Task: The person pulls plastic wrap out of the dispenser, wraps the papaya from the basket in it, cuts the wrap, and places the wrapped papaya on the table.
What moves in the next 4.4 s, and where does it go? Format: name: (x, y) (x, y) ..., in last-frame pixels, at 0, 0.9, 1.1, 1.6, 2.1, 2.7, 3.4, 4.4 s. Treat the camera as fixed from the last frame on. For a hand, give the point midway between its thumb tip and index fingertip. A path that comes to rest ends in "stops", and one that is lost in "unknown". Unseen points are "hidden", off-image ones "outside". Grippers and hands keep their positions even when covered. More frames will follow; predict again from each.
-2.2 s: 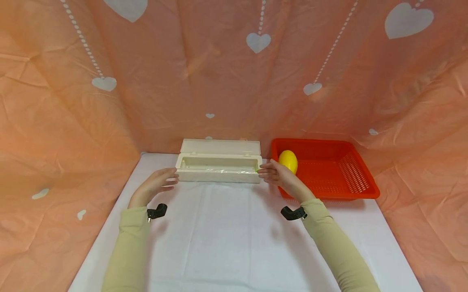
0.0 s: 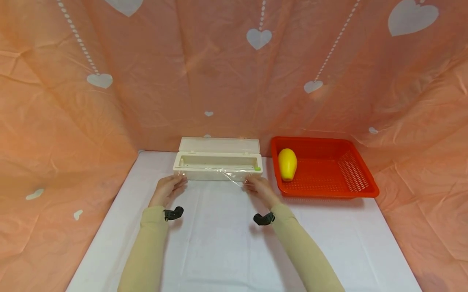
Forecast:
clear plastic wrap: (217, 174) (220, 163) (220, 159) (219, 158) (220, 159) (219, 159) (220, 157) (219, 155)
left hand: (180, 177) (178, 155) (178, 151) (177, 149) (178, 149) (176, 153) (174, 148) (174, 145)
right hand: (243, 178) (250, 153) (251, 150) (252, 149) (251, 153) (253, 153) (253, 149) (255, 146)

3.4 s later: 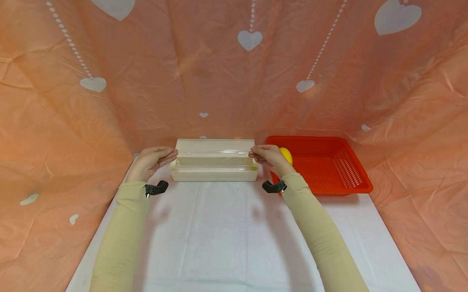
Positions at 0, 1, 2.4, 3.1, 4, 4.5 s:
clear plastic wrap: (214, 157) (214, 155) (214, 150) (214, 150) stops
left hand: (169, 150) (169, 147) (168, 135) (168, 134) (168, 129) (167, 129)
right hand: (248, 149) (250, 146) (251, 139) (252, 137) (253, 134) (253, 133)

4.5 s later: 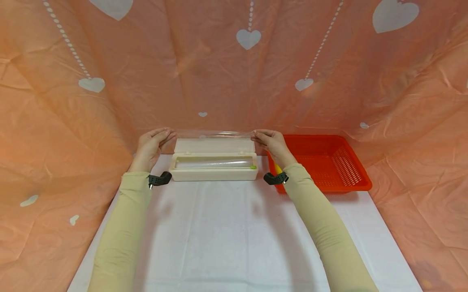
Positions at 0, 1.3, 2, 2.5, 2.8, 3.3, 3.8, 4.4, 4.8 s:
right hand: (252, 132) (253, 129) (251, 127) (252, 125) (252, 125) (253, 126) (254, 123) stops

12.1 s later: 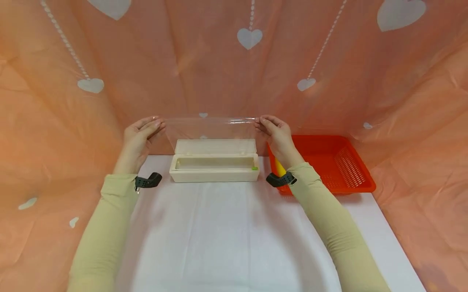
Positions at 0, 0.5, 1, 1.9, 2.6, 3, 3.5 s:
clear plastic wrap: (214, 140) (212, 147) (214, 139) (214, 136) (215, 132) stops
left hand: (156, 118) (149, 129) (151, 115) (156, 110) (160, 100) (158, 98) (154, 100)
right hand: (258, 117) (260, 124) (264, 111) (264, 104) (264, 97) (261, 93) (256, 91)

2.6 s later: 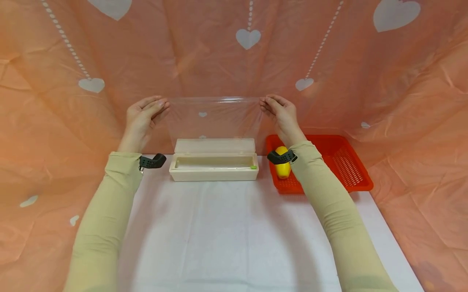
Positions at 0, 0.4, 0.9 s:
right hand: (262, 97) (260, 92) (255, 91)

